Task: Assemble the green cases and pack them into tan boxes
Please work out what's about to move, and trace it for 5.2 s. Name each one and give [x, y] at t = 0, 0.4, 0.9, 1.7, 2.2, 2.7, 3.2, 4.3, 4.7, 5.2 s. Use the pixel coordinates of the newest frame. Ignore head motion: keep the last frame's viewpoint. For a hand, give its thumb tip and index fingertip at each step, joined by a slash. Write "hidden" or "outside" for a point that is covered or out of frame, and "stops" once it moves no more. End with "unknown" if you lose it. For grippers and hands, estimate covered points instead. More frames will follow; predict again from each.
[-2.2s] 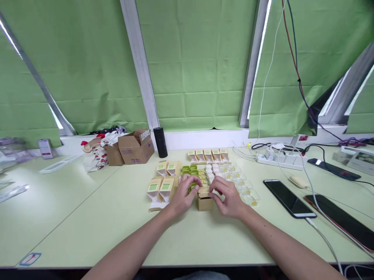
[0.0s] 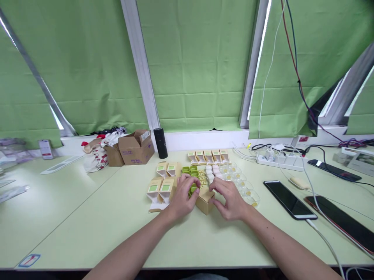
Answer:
small tan box: [205, 200] [205, 199] [206, 200] [209, 198] [206, 188] [185, 150] [184, 156] stops
left hand: [200, 188]/[200, 189] [202, 189]/[205, 185] [199, 187]/[202, 190] [207, 199]/[210, 184] [204, 190]/[211, 176] [182, 152]/[186, 143] [186, 156]/[184, 151] [188, 159]/[187, 154] [182, 152]/[186, 149] [188, 192]/[188, 195]
right hand: [214, 200]/[211, 195] [211, 205]/[202, 190] [219, 199]/[205, 185] [225, 188]/[215, 179] [225, 185]/[218, 176] [222, 185]/[216, 176] [220, 184]/[215, 178] [216, 187]/[210, 182] [215, 189]/[209, 187] [207, 205]/[206, 206]

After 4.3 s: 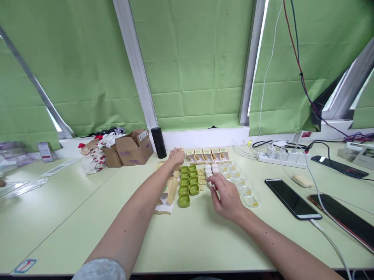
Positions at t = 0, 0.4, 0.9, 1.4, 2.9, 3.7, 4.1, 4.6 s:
green plastic case: [184, 201] [184, 201] [184, 201] [185, 202] [203, 185] stops
left hand: [186, 159]/[185, 154] [179, 152]/[183, 149] [184, 194]/[185, 198] [183, 207]/[181, 213] [197, 190]/[200, 180] [195, 186]/[197, 177] [195, 184]/[195, 178] [193, 183]/[195, 181]
right hand: [214, 189]/[207, 184] [212, 191]/[206, 189] [205, 207]/[204, 209] [203, 211]/[202, 209] [206, 190]/[206, 177] [207, 185]/[207, 175] [206, 190]/[203, 174] [205, 188]/[203, 176]

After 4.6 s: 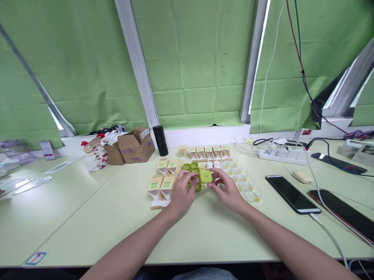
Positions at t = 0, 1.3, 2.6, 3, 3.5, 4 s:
green plastic case: [206, 177] [202, 181] [199, 176] [198, 175] [198, 175] [201, 178]
left hand: [196, 178]/[199, 177] [201, 187]/[206, 175] [200, 183]/[195, 171] [198, 181]/[194, 171] [198, 183]/[196, 171] [200, 186]/[199, 173]
right hand: [209, 183]/[207, 172] [209, 180]/[206, 176] [215, 195]/[202, 192] [213, 186]/[208, 190] [211, 177]/[211, 174] [216, 171]/[219, 178]

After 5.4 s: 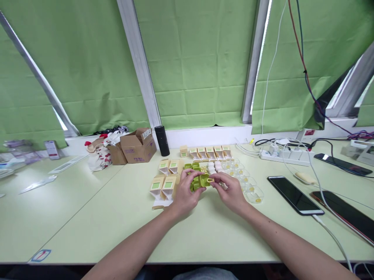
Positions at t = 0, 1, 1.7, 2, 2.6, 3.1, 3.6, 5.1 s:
left hand: [203, 187]/[204, 175] [206, 191]/[208, 178] [205, 190]/[209, 176] [205, 187]/[206, 174] [200, 180]/[201, 182] stops
right hand: [212, 182]/[209, 179] [212, 183]/[209, 186] [212, 185]/[206, 184] [212, 188]/[205, 175] stops

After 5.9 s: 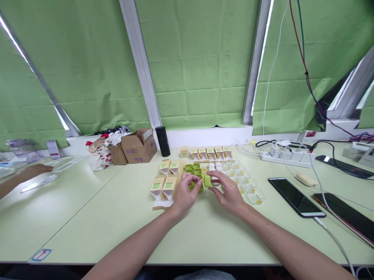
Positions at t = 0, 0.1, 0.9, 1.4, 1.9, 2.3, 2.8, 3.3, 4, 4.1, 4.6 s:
left hand: [201, 180]/[200, 184] [201, 181]/[200, 184] [197, 179]/[198, 182] [205, 188]/[205, 174] [204, 187]/[205, 175] [204, 187]/[205, 175] [205, 187]/[205, 175] [205, 186]/[205, 174] [201, 183]/[204, 174] [201, 182]/[203, 176] [202, 180]/[201, 179]
right hand: [212, 186]/[207, 174] [212, 186]/[207, 174] [213, 185]/[208, 174] [212, 188]/[207, 178] [213, 187]/[205, 182] [214, 186]/[204, 183] [214, 187]/[205, 185] [213, 186]/[205, 179] [212, 183]/[209, 174] stops

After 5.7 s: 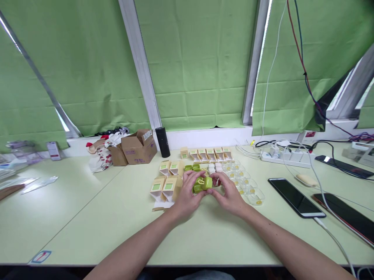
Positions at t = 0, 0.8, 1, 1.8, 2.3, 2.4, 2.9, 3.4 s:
green plastic case: [203, 183] [199, 178] stops
left hand: [209, 189]/[208, 174] [202, 186]/[197, 172] stops
right hand: [208, 189]/[209, 180] [229, 187]/[226, 183] [229, 186]/[227, 185] [218, 175]/[216, 175] [215, 180]/[214, 175] [215, 181]/[214, 175] [212, 182]/[212, 176] [212, 181]/[211, 177]

